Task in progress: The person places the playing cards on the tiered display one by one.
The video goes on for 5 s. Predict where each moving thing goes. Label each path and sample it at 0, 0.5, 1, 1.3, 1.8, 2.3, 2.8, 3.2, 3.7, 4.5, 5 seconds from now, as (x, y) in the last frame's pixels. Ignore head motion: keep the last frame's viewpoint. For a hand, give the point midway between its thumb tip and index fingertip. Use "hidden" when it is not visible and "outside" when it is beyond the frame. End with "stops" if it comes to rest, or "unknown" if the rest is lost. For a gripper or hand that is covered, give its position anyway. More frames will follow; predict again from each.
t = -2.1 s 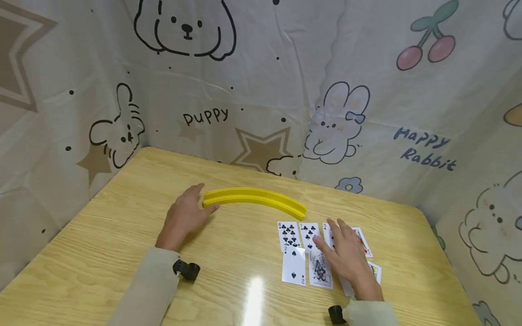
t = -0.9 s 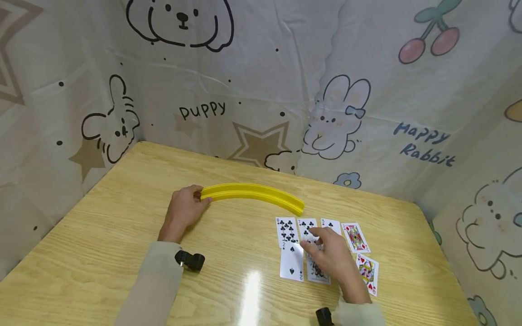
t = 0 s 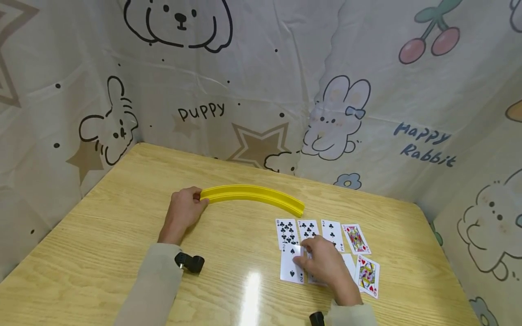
two of spades card: (292, 264) (292, 264) (292, 263) (292, 262) (290, 264) (283, 260) (275, 247) (266, 233) (257, 221) (242, 203) (230, 190)
right hand: (295, 250) (297, 250) (298, 249) (296, 247) (295, 248) (290, 245) (285, 236) (276, 223) (267, 213) (251, 196) (239, 184)

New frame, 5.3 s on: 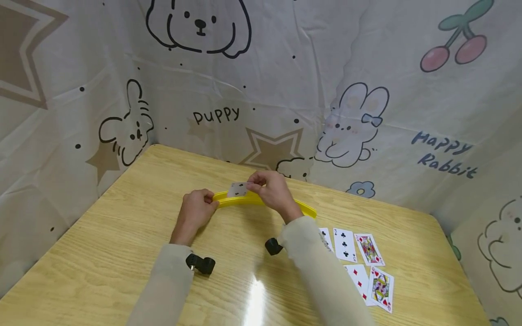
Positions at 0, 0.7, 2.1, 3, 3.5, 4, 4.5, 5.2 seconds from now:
two of spades card: (238, 189) (232, 184) stops
right hand: (247, 185) (241, 179) (240, 177) (271, 191) (300, 205) (317, 219) (327, 234) (334, 253)

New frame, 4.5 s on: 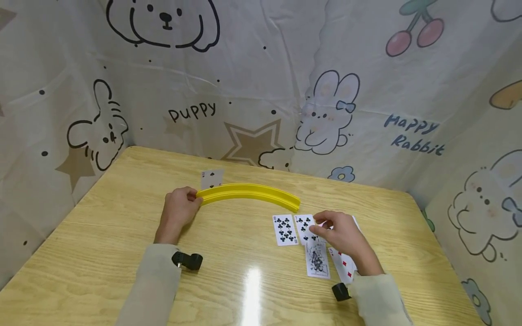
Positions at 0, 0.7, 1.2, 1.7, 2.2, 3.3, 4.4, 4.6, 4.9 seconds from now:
black-and-white joker card: (317, 259) (317, 259) (317, 259) (317, 259) (317, 259) (315, 259) (303, 231) (297, 226) (289, 218)
right hand: (310, 221) (317, 239) (317, 245) (316, 248) (317, 248) (317, 244) (307, 221) (303, 216) (296, 210)

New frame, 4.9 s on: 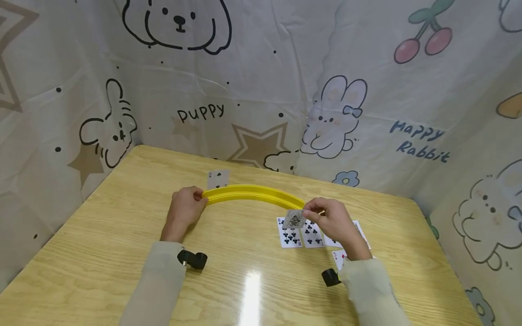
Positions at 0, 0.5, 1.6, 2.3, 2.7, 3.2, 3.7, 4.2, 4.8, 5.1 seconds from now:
black-and-white joker card: (295, 220) (281, 210) (245, 195) (231, 192) (225, 190) (221, 191) stops
right hand: (301, 212) (287, 203) (252, 188) (238, 185) (231, 184) (227, 184) (224, 185) (227, 183) (244, 187) (252, 191)

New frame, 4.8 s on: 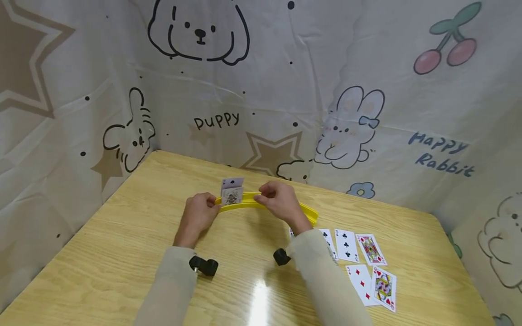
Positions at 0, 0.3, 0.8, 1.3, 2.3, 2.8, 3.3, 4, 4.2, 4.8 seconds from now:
ten of clubs card: (292, 233) (292, 233) (292, 233) (292, 233) (292, 233) (301, 243) (300, 242) (298, 247) (297, 248) (296, 244)
right hand: (257, 194) (265, 199) (280, 206) (291, 212) (302, 227) (301, 231) (301, 231) (301, 235) (300, 234) (298, 230)

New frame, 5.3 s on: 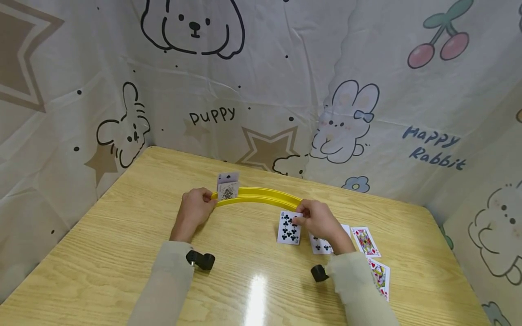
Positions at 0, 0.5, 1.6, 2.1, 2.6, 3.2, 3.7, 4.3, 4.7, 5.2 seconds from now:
ten of clubs card: (290, 228) (286, 216) (272, 197) (266, 190) (259, 183) (253, 180) stops
right hand: (293, 217) (292, 210) (278, 191) (273, 184) (265, 179) (258, 176) (258, 177) (259, 176) (273, 183) (291, 195)

